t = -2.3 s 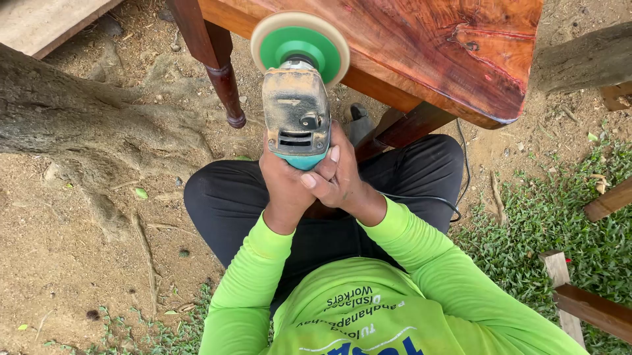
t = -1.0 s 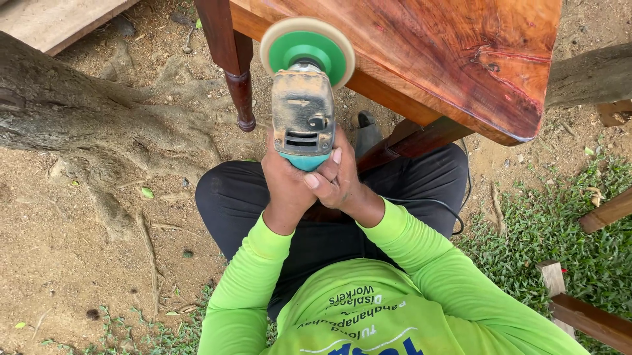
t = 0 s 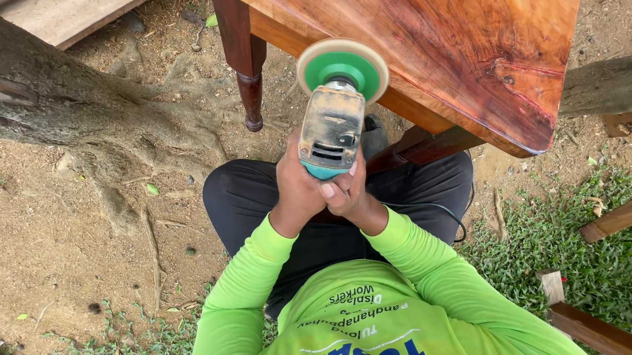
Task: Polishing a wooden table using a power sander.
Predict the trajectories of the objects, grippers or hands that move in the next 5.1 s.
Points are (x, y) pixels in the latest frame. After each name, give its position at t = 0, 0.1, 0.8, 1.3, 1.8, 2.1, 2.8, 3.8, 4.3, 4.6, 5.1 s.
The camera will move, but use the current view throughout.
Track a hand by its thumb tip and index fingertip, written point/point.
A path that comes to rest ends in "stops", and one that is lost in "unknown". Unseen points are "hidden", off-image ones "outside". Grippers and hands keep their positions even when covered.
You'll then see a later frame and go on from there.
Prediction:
teal power sander: (332, 123) (320, 117) (314, 112) (292, 100) (278, 99) (308, 111) (263, 94) (274, 94) (270, 93) (285, 104) (240, 83)
left hand: (351, 162)/(314, 125) (348, 162)/(310, 124) (338, 152)/(302, 120) (325, 141)/(289, 108) (318, 141)/(288, 116) (333, 152)/(297, 118) (306, 136)/(276, 114) (310, 138)/(270, 107) (305, 135)/(269, 107) (308, 142)/(276, 114) (281, 125)/(249, 103)
right hand: (326, 183)/(331, 125) (315, 179)/(321, 125) (309, 175)/(314, 118) (293, 167)/(301, 115) (285, 165)/(292, 111) (305, 173)/(309, 117) (274, 162)/(280, 108) (277, 161)/(279, 104) (276, 160)/(282, 111) (280, 166)/(286, 107) (248, 154)/(255, 101)

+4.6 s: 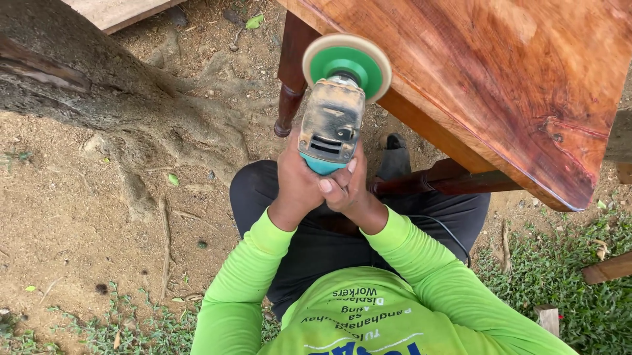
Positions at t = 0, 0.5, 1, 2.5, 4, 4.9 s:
teal power sander: (333, 118) (293, 93) (264, 77) (281, 92) (182, 209) (178, 224)
reddish wooden table: (496, 65) (496, 65) (496, 65) (496, 65) hidden (427, 48)
left hand: (349, 158)/(320, 126) (327, 138)/(297, 112) (307, 124)/(277, 99) (312, 137)/(289, 110) (215, 224)/(200, 200) (170, 233)/(196, 209)
right hand: (322, 178)/(331, 121) (292, 162)/(303, 111) (271, 147)/(282, 95) (278, 158)/(290, 105) unknown

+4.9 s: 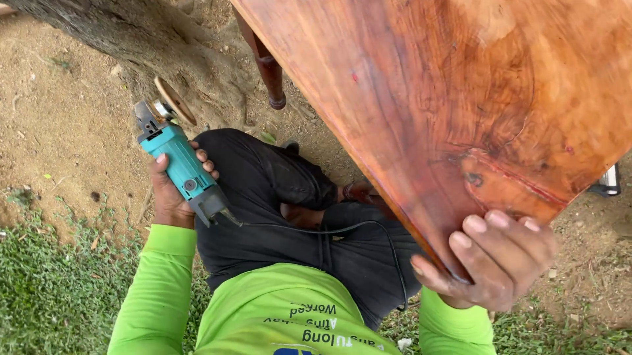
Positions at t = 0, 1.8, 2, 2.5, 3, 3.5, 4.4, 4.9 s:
teal power sander: (173, 153) (165, 159) (173, 148) (193, 142) (207, 140) (209, 141) (223, 141) (313, 130)
reddish wooden table: (454, 49) (449, 125) (463, 93) (493, 59) (521, 47) (513, 29) (536, 94) (536, 94)
left hand: (161, 157)/(196, 145) (145, 162)/(185, 153) (154, 153)/(194, 147) (181, 149)/(214, 141) (196, 149)/(229, 142) (198, 147)/(234, 138) (236, 158)/(241, 135) (326, 181)/(312, 140)
right hand: (410, 256)/(457, 234) (506, 286)/(495, 264) (458, 254)/(498, 240) (448, 175)/(504, 178) (451, 146)/(507, 140) (430, 104)/(475, 102) (257, 185)/(281, 149) (277, 205)/(316, 142)

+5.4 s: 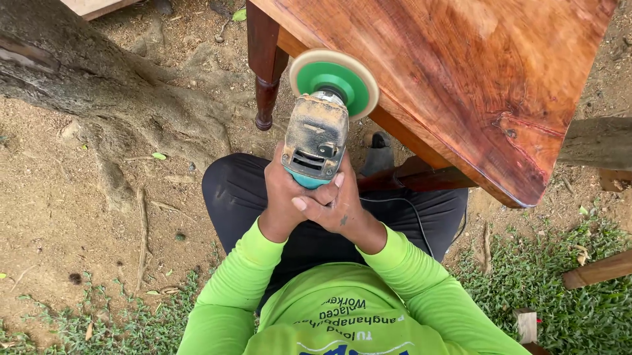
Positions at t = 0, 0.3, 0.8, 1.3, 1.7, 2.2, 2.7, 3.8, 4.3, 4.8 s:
teal power sander: (318, 133) (318, 130) (272, 102) (221, 77) (187, 123) (174, 155) (182, 159) (180, 168) (195, 195) (190, 206)
reddish wooden table: (459, 59) (459, 59) (459, 59) (459, 59) (459, 59) (445, 30) (436, 17) (428, 14) (337, 1) outside
left hand: (342, 176)/(308, 138) (342, 171)/(310, 133) (305, 147)/(284, 117) (259, 118)/(247, 96) (224, 141)/(207, 123) (209, 168)/(192, 148) (214, 174)/(199, 154) (198, 184)/(192, 162) (211, 203)/(207, 182) (205, 217)/(200, 192)
right hand: (296, 199)/(316, 140) (296, 196)/(316, 135) (264, 176)/(284, 113) (222, 152)/(238, 83) (255, 189)/(273, 135) (326, 69)/(365, 11) outside (478, 146)/(500, 108) (397, 149)/(404, 121) (399, 125)/(411, 94)

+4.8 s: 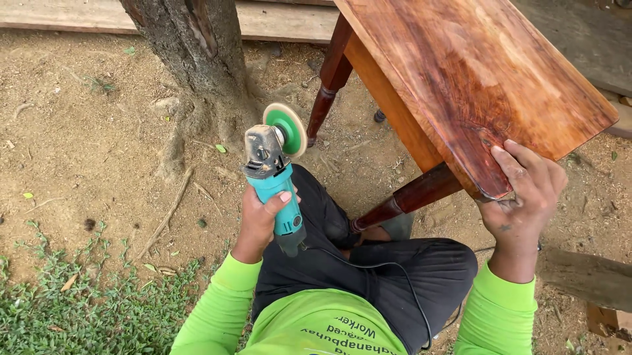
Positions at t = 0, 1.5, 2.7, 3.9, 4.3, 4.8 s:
teal power sander: (274, 182) (301, 175) (337, 174) (539, 126) (529, 129) (529, 132)
reddish wooden table: (464, 64) (521, 114) (534, 127) (585, 131) (584, 125) (543, 89)
left hand: (286, 194)/(281, 176) (315, 199)/(312, 170) (334, 196)/(347, 173) (538, 172)/(557, 83) (534, 176)/(540, 105) (533, 179)/(536, 108)
right hand: (475, 176)/(495, 154) (508, 138)/(563, 116) (568, 206)/(563, 167) (572, 208)/(564, 173) (580, 220)/(559, 177) (617, 200)/(578, 152)

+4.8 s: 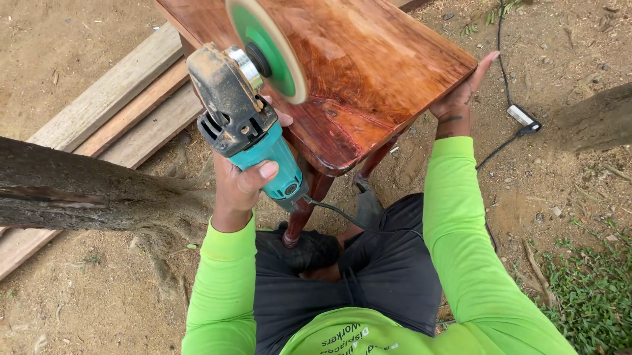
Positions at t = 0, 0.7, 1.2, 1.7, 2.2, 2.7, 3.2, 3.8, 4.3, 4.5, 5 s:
teal power sander: (252, 133) (233, 130) (198, 146) (189, 182) (184, 257) (176, 248) (173, 230) (157, 253) (164, 261) (170, 256) (173, 266)
reddish wooden table: (331, 44) (357, 63) (339, 75) (338, 78) (313, 95) stops
left hand: (272, 167)/(261, 104) (228, 147)/(253, 118) (190, 158)/(223, 137) (184, 197)/(213, 173) (179, 271)/(203, 247) (172, 259)/(196, 239) (171, 248)/(193, 229) (158, 248)/(176, 241) (151, 278)/(181, 255) (162, 276)/(190, 254) (170, 281)/(195, 261)
right hand: (498, 55)/(444, 40) (522, 97)/(505, 75) (500, 93)/(486, 73) (480, 122)/(500, 107) (359, 130)/(368, 100) (353, 78)/(359, 46) (351, 107)/(352, 66) (380, 189)/(374, 141) (420, 182)/(423, 133) (416, 157)/(434, 112) (322, 216)/(328, 169)

